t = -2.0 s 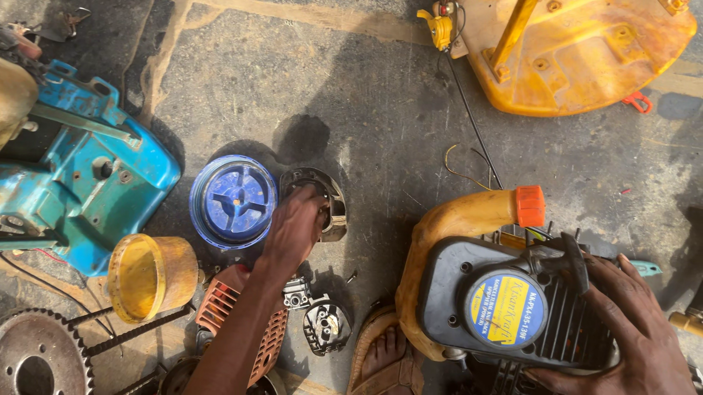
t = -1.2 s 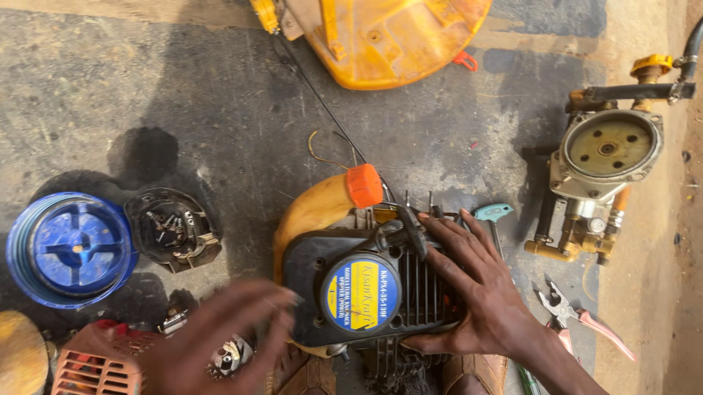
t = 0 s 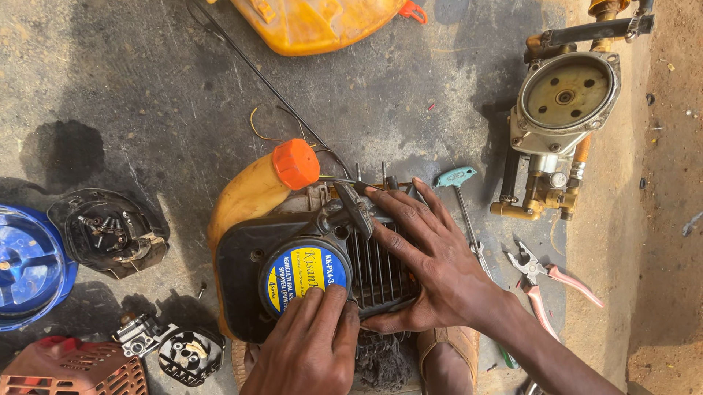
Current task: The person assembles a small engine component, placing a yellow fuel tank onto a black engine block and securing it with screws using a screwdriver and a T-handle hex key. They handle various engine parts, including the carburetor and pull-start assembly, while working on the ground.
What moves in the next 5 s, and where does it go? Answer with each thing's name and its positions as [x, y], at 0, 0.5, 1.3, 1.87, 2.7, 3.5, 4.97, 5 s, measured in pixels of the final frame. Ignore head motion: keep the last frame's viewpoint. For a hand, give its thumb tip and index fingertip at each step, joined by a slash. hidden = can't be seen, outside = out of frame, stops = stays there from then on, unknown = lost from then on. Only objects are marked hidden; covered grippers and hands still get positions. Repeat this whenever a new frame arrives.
left hand: [349, 323]/[345, 305] [362, 326]/[355, 315] [348, 313]/[338, 310] [329, 325]/[336, 305] [345, 330]/[343, 315] [347, 323]/[339, 318] [307, 357]/[326, 304] [304, 356]/[319, 307]

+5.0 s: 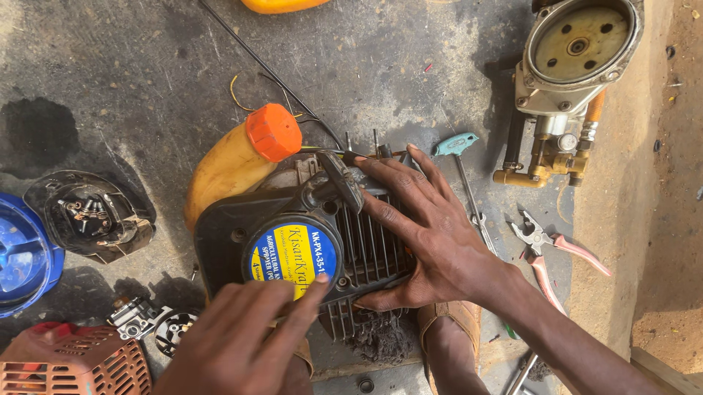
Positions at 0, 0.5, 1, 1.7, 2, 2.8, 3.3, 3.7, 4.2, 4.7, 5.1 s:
small black engine with yellow fuel tank: [300, 241] [317, 232] [321, 228] [326, 224] [315, 220] [319, 230] [306, 233] [310, 232] [303, 233] [326, 220] [325, 219]
left hand: [298, 334]/[312, 285] [81, 286]/[58, 251] [286, 343]/[217, 182] [290, 329]/[232, 176] [287, 328]/[220, 163] [288, 329]/[234, 176] [284, 338]/[223, 181] [290, 331]/[238, 190] [268, 332]/[200, 188] [81, 222]/[80, 202] [71, 223]/[83, 192]
right hand: [367, 313]/[353, 190] [374, 296]/[362, 184] [381, 289]/[364, 182] [387, 287]/[375, 172] [369, 297]/[387, 133] [339, 309]/[292, 155] [332, 308]/[278, 157] [338, 309]/[280, 157] [340, 307]/[280, 163] [340, 296]/[293, 155] [342, 294]/[293, 154]

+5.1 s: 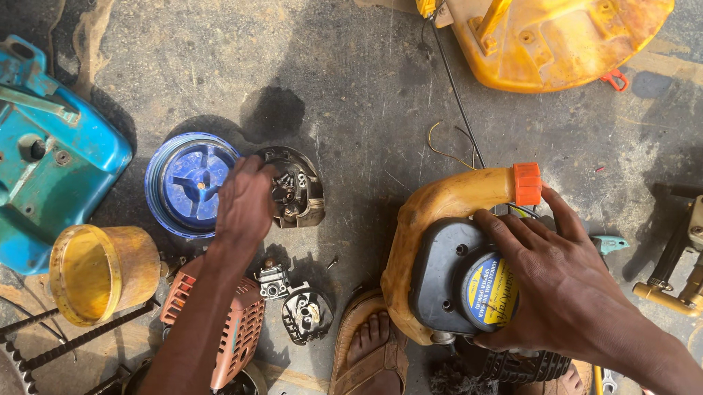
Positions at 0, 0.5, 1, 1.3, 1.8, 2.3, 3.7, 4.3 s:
small black engine with yellow fuel tank: [489, 272] [488, 274] [482, 278] [480, 282] [474, 281] [472, 281] [482, 277] [486, 279]
small metal screw: hidden [270, 188] [443, 308] [428, 315] hidden hidden hidden hidden
left hand: [257, 191]/[273, 171] [272, 194]/[269, 182] [430, 339]/[440, 312] [406, 344]/[415, 324] [396, 352]/[412, 328] [395, 352]/[404, 327] [269, 197]/[275, 189] [268, 208]/[282, 201]
right hand: [480, 346]/[479, 208] [476, 347]/[478, 209] [481, 350]/[474, 214] [479, 355]/[470, 218] [479, 359]/[461, 221] [475, 360]/[457, 223] [487, 310]/[474, 221] [494, 318]/[481, 221]

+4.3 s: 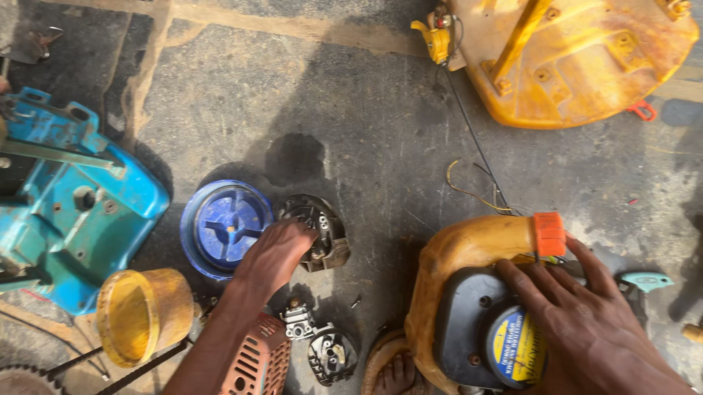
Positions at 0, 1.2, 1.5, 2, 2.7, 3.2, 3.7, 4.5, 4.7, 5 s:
small black engine with yellow fuel tank: [516, 320] [512, 327] [510, 328] [557, 325] [495, 300] [479, 326] [506, 327] stops
teal T-handle hex key: [646, 284] [646, 284] [646, 284] [646, 284] [615, 323] outside [407, 300] [448, 352] [457, 358] [457, 371]
left hand: [293, 245]/[306, 238] [446, 325]/[469, 304] [448, 342]/[465, 306] [586, 312]/[632, 281] [620, 296]/[649, 302] outside [469, 297]/[465, 220] [461, 369]/[465, 329] [469, 379]/[480, 338] [461, 386]/[475, 349]
right hand: [528, 363]/[507, 260] [501, 392]/[492, 267] outside/[490, 267] outside/[480, 272] outside/[512, 318] outside/[477, 331] outside/[473, 262] outside/[480, 261] stops

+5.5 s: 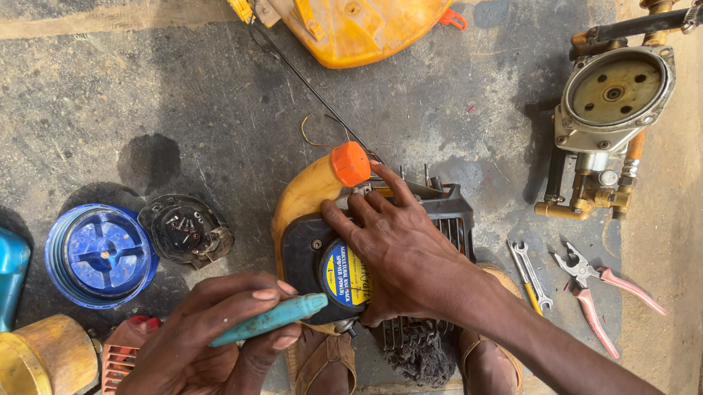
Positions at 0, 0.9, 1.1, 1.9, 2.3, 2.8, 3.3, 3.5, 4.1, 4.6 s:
teal T-handle hex key: [270, 319] [261, 314] [283, 324] [287, 361] [323, 366] [336, 367] [347, 392] [320, 385] [326, 384] outside
left hand: [282, 331]/[264, 293] [273, 328]/[260, 291] [291, 337]/[280, 302] [314, 377]/[323, 337] [323, 347]/[324, 330] [342, 338]/[331, 320] [338, 336]/[340, 328] [330, 336]/[330, 328] [338, 333]/[328, 323] [326, 331]/[341, 332]

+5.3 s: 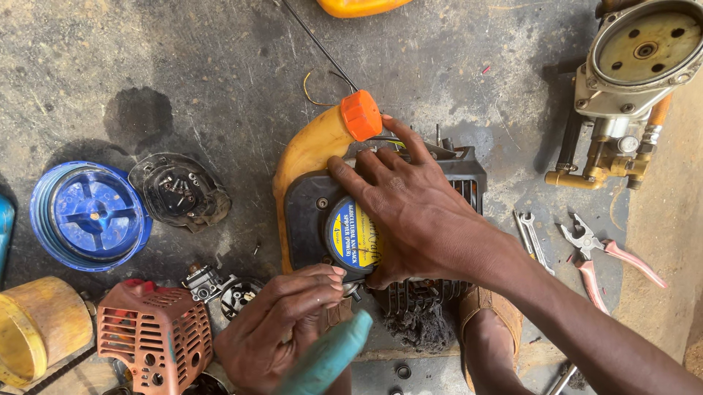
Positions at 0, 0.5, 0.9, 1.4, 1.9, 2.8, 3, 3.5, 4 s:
teal T-handle hex key: [328, 355] [330, 360] [318, 370] [342, 353] [352, 352] [271, 304] [295, 328] [291, 319] [289, 306]
left hand: [341, 286]/[336, 277] [358, 330]/[346, 284] [348, 298]/[334, 283] [341, 295]/[350, 279] [351, 298]/[353, 279] [336, 284]/[340, 263] [346, 295]/[340, 264] [344, 299]/[343, 269] [365, 287]/[357, 249]
right hand: [384, 292]/[329, 156] [380, 290]/[331, 157] [382, 291]/[331, 156] [385, 294]/[347, 160] [401, 312]/[360, 236] outside/[364, 350] outside/[404, 346] outside/[380, 372] [421, 351]/[375, 316]

